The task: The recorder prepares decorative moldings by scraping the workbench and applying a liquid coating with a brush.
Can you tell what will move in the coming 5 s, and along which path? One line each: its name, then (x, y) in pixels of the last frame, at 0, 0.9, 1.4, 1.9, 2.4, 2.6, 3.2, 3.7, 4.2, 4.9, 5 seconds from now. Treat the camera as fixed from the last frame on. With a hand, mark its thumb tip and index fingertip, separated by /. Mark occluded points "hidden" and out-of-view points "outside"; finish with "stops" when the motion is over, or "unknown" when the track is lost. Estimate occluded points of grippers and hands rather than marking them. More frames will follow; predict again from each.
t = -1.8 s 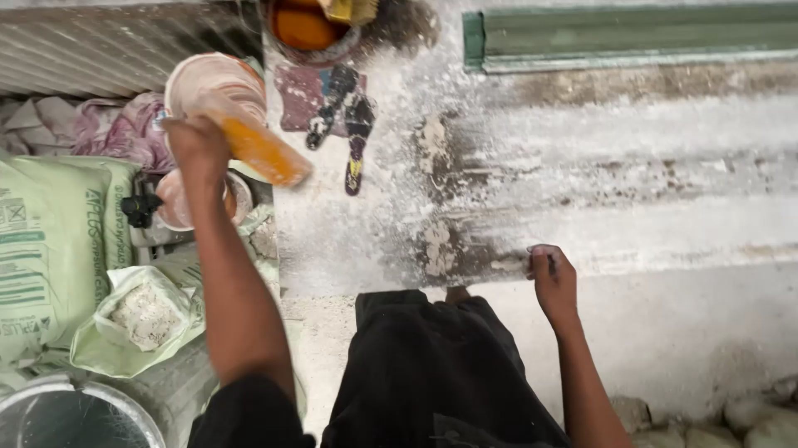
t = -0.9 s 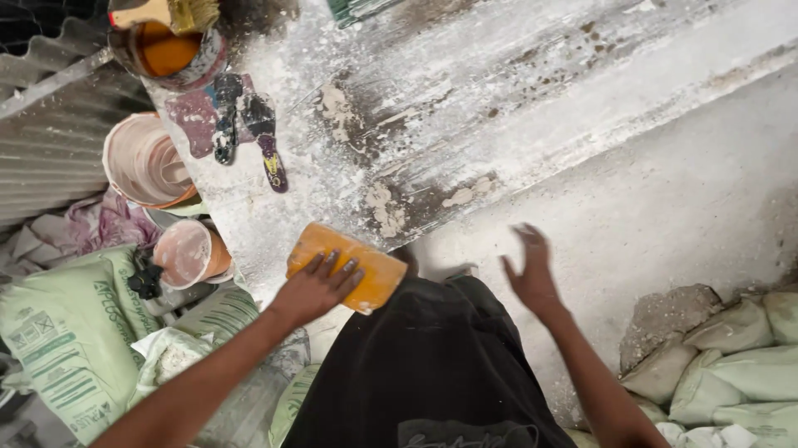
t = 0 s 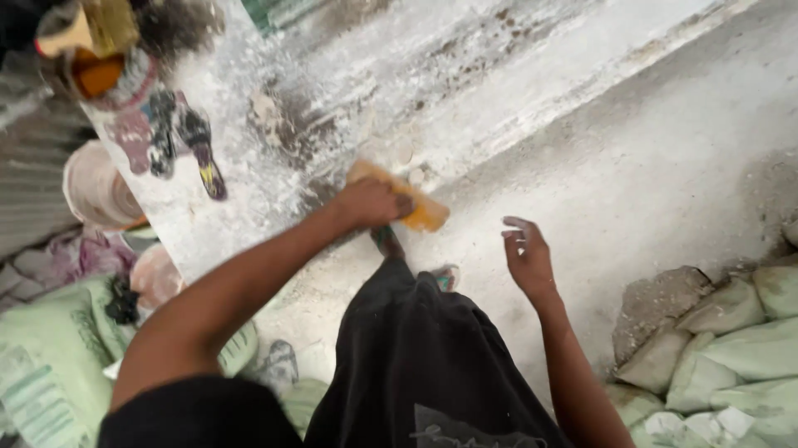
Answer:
orange plastic scraper: (401, 197) (245, 223) (269, 207) (232, 172) (196, 161) (289, 134) (374, 100) (388, 148) (299, 143) (372, 199) (402, 209)
left hand: (391, 205)/(406, 206) (244, 215)/(230, 211) (271, 197)/(258, 183) (227, 164)/(216, 152) (178, 146)/(172, 143) (287, 116)/(282, 111) (368, 82)/(361, 69) (386, 120)/(362, 120) (283, 127)/(262, 119) (360, 195)/(349, 195) (399, 196)/(387, 207)
right hand: (510, 235)/(507, 220) (485, 171)/(482, 160) (443, 134)/(455, 113) (450, 138)/(458, 117) (447, 141)/(456, 121) (449, 140)/(456, 121) (440, 140)/(452, 121) (449, 147)/(459, 123) (584, 89)/(596, 57) (641, 90)/(637, 72) (637, 104)/(635, 87)

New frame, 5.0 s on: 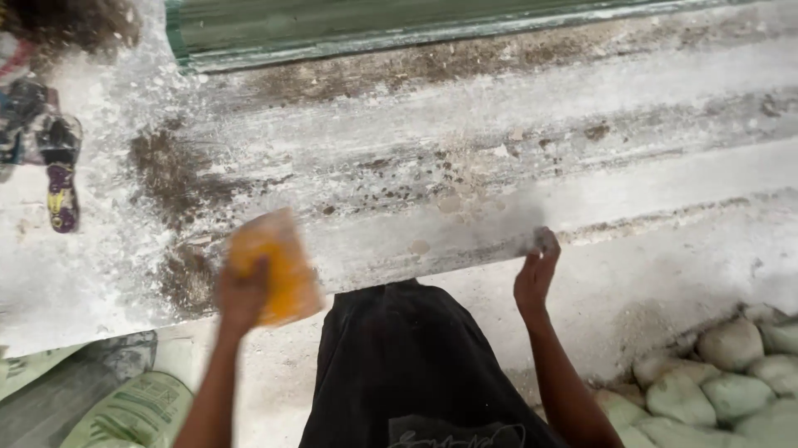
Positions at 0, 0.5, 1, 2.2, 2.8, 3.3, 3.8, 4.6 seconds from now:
orange plastic scraper: (277, 268) (434, 196) (391, 185) (499, 148) (589, 211) (506, 240) (595, 241) (637, 213)
left hand: (274, 255)/(264, 258) (439, 179)/(422, 158) (388, 165)/(373, 142) (498, 132)/(489, 124) (597, 198)/(587, 176) (498, 262)/(510, 265) (599, 238)/(599, 243) (642, 203)/(619, 188)
right hand: (535, 250)/(542, 229) (564, 288)/(577, 273) (591, 266)/(595, 253) (647, 220)/(647, 204) (647, 257)/(650, 242) (650, 330)/(661, 325) (693, 279)/(694, 268) (689, 242)/(684, 232)

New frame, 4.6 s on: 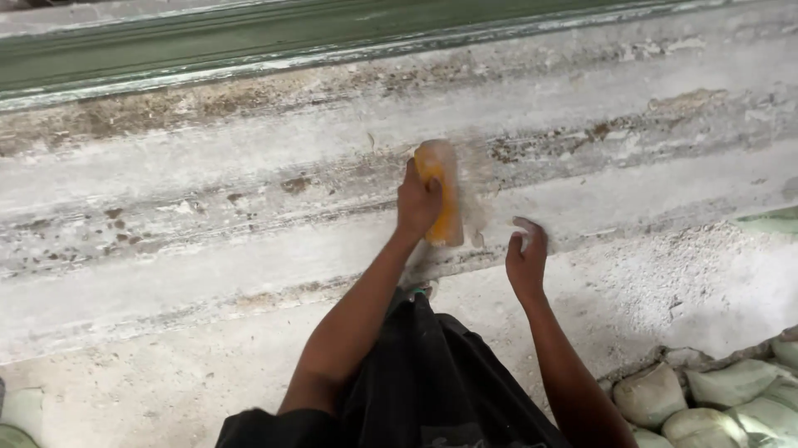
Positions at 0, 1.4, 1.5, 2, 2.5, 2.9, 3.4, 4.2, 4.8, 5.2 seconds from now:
orange plastic scraper: (440, 193) (382, 140) (476, 130) (329, 227) (595, 211) (492, 214) (565, 243) (597, 202) (603, 236) (594, 202)
left hand: (440, 179)/(420, 160) (374, 125)/(368, 110) (475, 115)/(469, 92) (320, 217)/(295, 209) (596, 203)/(587, 185) (475, 235)/(492, 217) (560, 259)/(571, 263) (596, 211)/(595, 214) (597, 251)/(607, 252) (594, 217)/(596, 218)
right hand: (516, 233)/(513, 220) (594, 259)/(609, 249) (591, 245)/(608, 231) (588, 226)/(598, 201) (626, 223)/(634, 206) (648, 317)/(657, 330) (603, 283)/(605, 274) (605, 296)/(605, 287) (596, 279)/(593, 272) (597, 277)/(581, 281)

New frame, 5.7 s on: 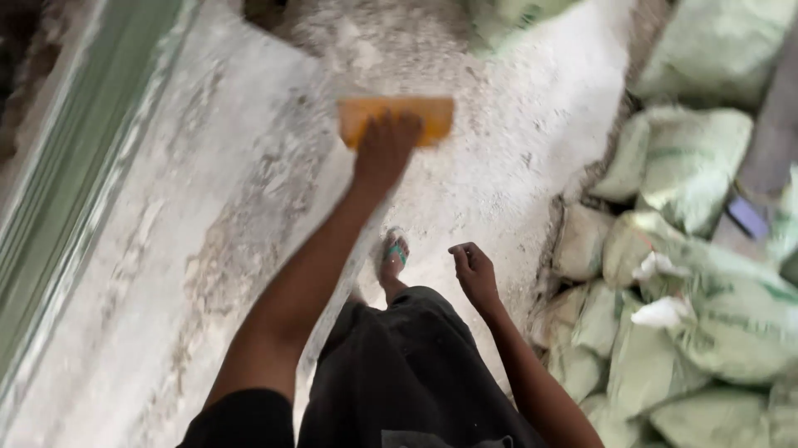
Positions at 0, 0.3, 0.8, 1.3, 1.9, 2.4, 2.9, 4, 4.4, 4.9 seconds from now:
orange plastic scraper: (397, 119) (317, 322) (312, 275) (230, 357) (237, 307) (217, 355) (214, 359) (264, 237) (147, 370) (208, 234)
left hand: (404, 130)/(416, 111) (333, 340)/(339, 321) (324, 278)/(330, 275) (221, 377)/(213, 366) (224, 300)/(199, 290) (204, 349)/(193, 344) (200, 361)/(187, 352) (252, 236)/(239, 221) (134, 362)/(106, 365) (212, 246)/(194, 225)
right hand: (458, 248)/(450, 254) (429, 231)/(424, 220) (382, 216)/(369, 197) (371, 237)/(373, 201) (351, 229)/(362, 198) (347, 239)/(363, 208) (350, 240)/(364, 211) (360, 241)/(371, 219) (351, 238)/(360, 215) (336, 250)/(340, 225)

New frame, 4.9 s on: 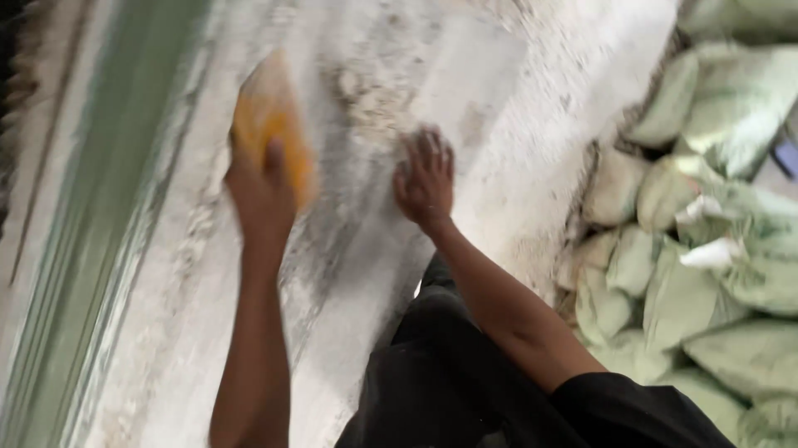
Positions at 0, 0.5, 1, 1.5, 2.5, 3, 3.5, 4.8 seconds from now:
orange plastic scraper: (274, 132) (331, 122) (313, 208) (375, 36) outside (393, 6) outside outside
left hand: (281, 145)/(256, 121) (341, 139)/(350, 125) (313, 238)/(337, 212) (385, 57)/(392, 55) outside (397, 32)/(404, 30) (421, 10)/(419, 13) outside
right hand: (399, 168)/(405, 136) (410, 159)/(409, 130) (425, 114)/(423, 109) (431, 134)/(425, 131) (431, 118)/(443, 102) (424, 109)/(432, 92) (429, 111)/(436, 97) outside

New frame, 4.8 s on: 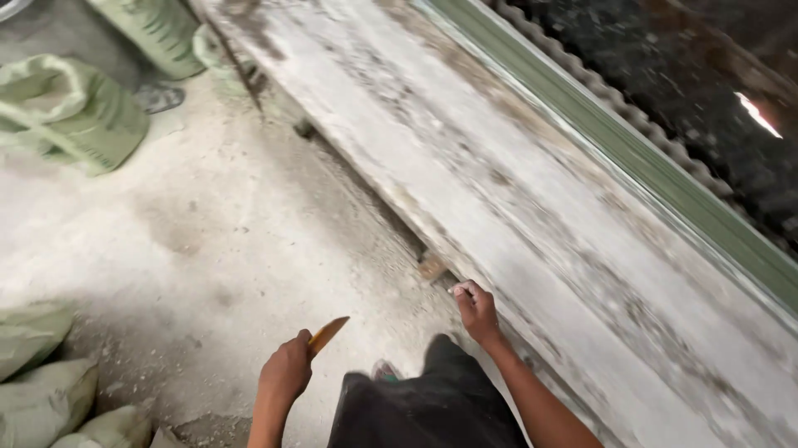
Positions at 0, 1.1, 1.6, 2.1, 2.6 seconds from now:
orange plastic scraper: (325, 336) outside outside outside outside
left hand: (309, 350)/(305, 354) outside outside outside outside
right hand: (457, 291)/(451, 293) (368, 11)/(366, 20) outside outside outside

